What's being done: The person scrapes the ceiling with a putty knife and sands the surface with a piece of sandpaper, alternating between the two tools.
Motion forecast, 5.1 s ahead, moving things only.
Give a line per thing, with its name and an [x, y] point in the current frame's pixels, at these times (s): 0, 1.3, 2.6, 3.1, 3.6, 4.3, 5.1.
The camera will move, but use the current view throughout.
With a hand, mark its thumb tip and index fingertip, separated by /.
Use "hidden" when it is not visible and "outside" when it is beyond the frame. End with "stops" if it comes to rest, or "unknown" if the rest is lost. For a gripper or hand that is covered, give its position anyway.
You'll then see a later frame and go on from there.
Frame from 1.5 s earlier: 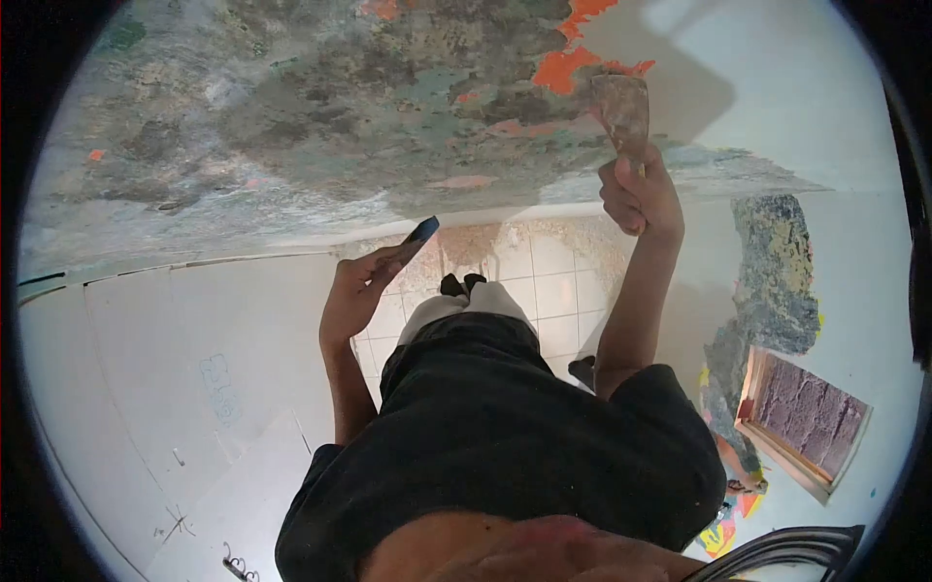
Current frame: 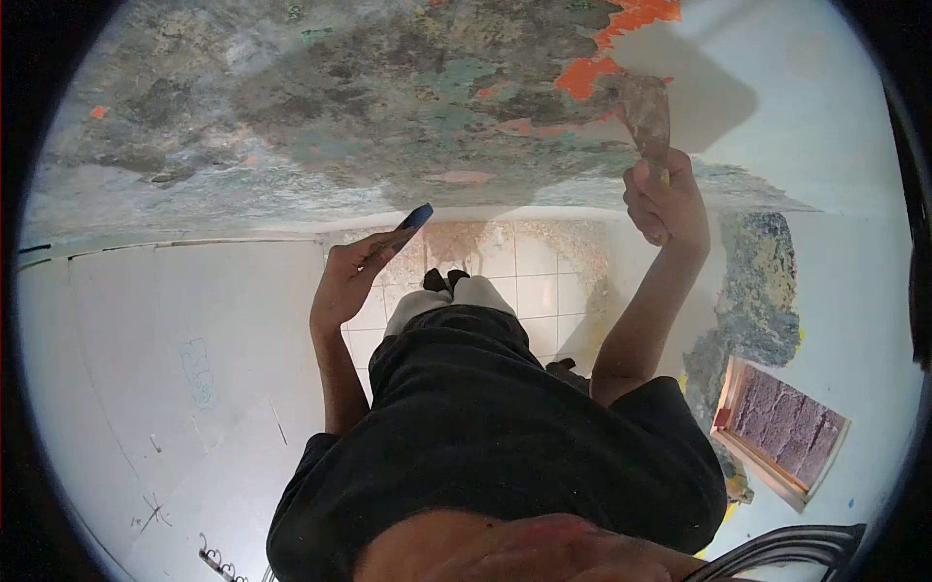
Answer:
right hand: [637, 160]/[628, 154] [621, 156]/[613, 152] [614, 159]/[602, 147] [621, 159]/[610, 146] [620, 163]/[611, 136] [631, 155]/[624, 145] [632, 156]/[624, 154]

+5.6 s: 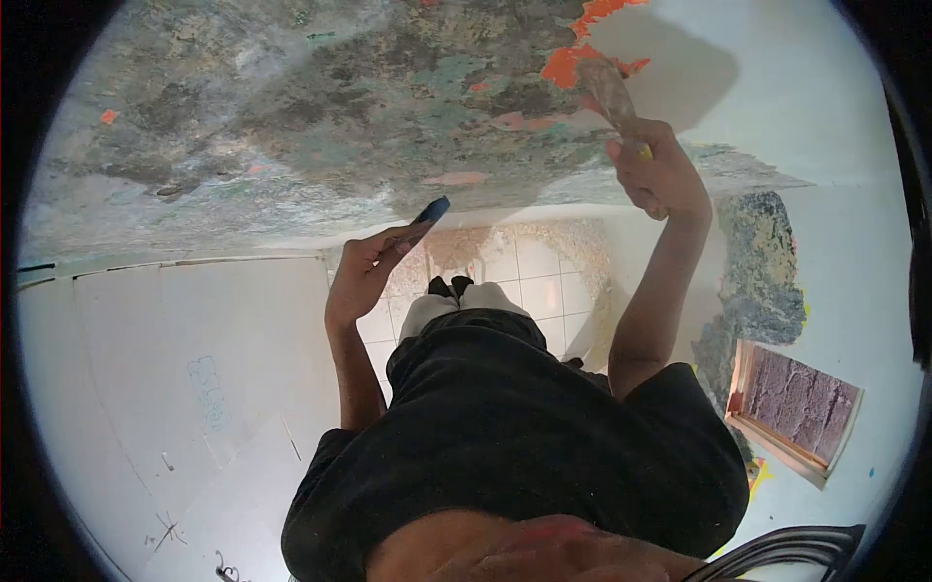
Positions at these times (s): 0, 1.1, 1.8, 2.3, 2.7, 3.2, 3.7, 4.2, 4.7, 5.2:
putty knife with yellow handle: [622, 116] [603, 110] [638, 121] [636, 122] [626, 116] [628, 117] [611, 116] [581, 177] [599, 146] [598, 145]
blue-backed brown sandpaper: [425, 220] [451, 227] [552, 336] [490, 261] [437, 217] [452, 223] [448, 221] [473, 227] [463, 237] [454, 229]
left hand: [405, 244]/[418, 227] [425, 255]/[442, 233] [490, 358]/[552, 336] [448, 295]/[487, 266] [407, 251]/[430, 224] [421, 258]/[446, 230] [422, 264]/[441, 235] [446, 260]/[466, 236] [437, 269]/[455, 244] [432, 263]/[447, 239]
right hand: [603, 143]/[595, 139] [589, 137]/[583, 131] [620, 137]/[619, 145] [615, 140]/[612, 149] [611, 136]/[605, 133] [613, 141]/[613, 149] [595, 139]/[580, 124] [599, 187]/[567, 158] [616, 150]/[584, 166] [586, 163]/[575, 143]

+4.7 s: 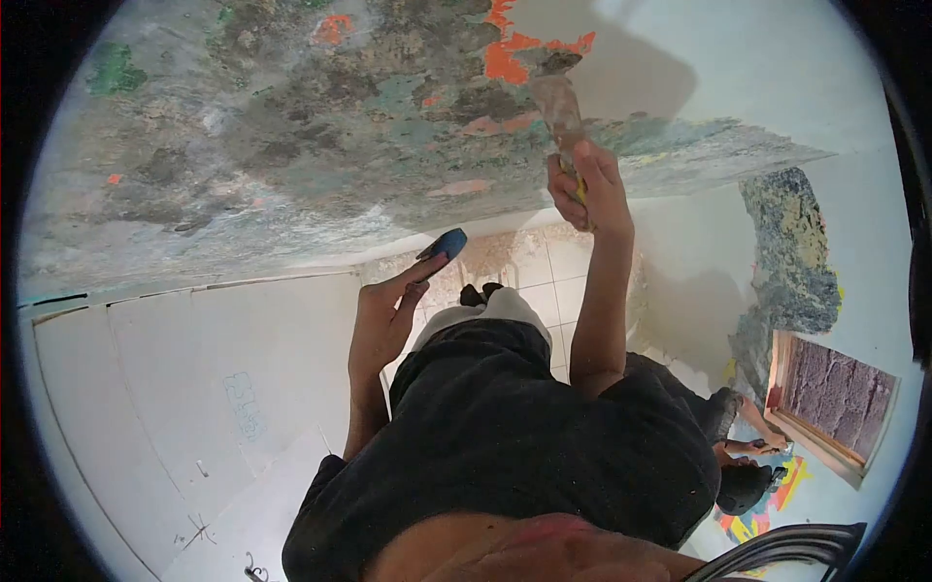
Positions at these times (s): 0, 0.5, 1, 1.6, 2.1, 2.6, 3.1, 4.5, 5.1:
putty knife with yellow handle: [568, 138] [573, 137] [564, 130] [567, 148] [549, 142] [555, 148] [560, 148] [466, 222] [469, 215]
blue-backed brown sandpaper: [444, 249] [436, 242] [440, 241] [450, 243] [440, 249] [446, 246] [441, 247] [420, 269] [396, 255]
left hand: [421, 282]/[436, 256] [417, 277]/[430, 253] [421, 276]/[434, 251] [427, 275]/[443, 251] [421, 281]/[434, 257] [425, 278]/[438, 254] [418, 277]/[432, 252] [428, 264]/[430, 255] [448, 260]/[455, 243]
right hand: [585, 140]/[558, 161] [561, 159]/[549, 139] [557, 154]/[542, 139] [558, 166]/[552, 168] [547, 160]/[533, 153] [555, 160]/[549, 170] [556, 159]/[544, 159] [446, 257]/[445, 228] [419, 243]/[456, 182]

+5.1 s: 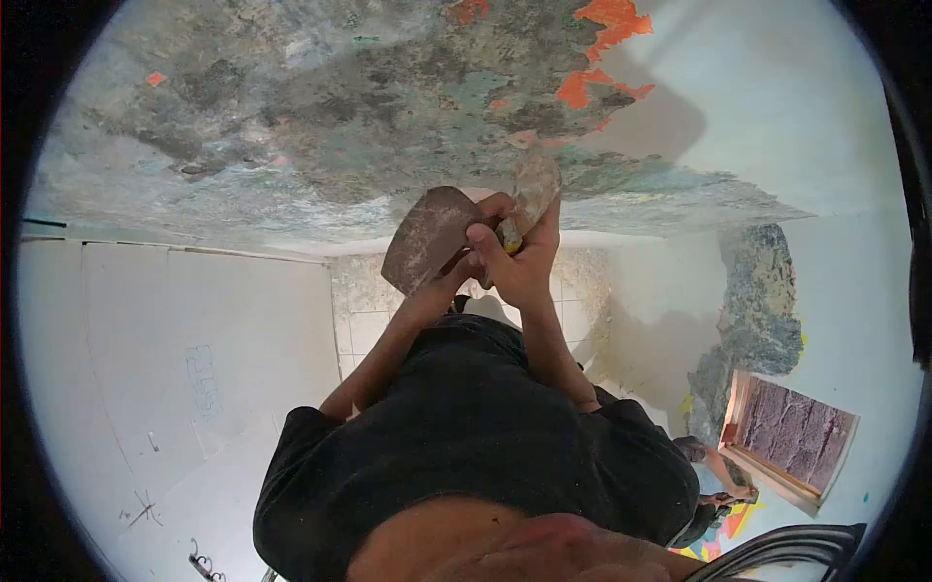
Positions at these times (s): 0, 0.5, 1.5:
putty knife with yellow handle: [524, 211] [496, 248] [488, 130]
blue-backed brown sandpaper: [431, 239] [427, 276] [552, 285]
left hand: [474, 254]/[477, 241] [467, 291]/[472, 271] [483, 169]/[482, 137]
right hand: [475, 227]/[515, 180] [460, 237]/[482, 154] [598, 266]/[616, 216]

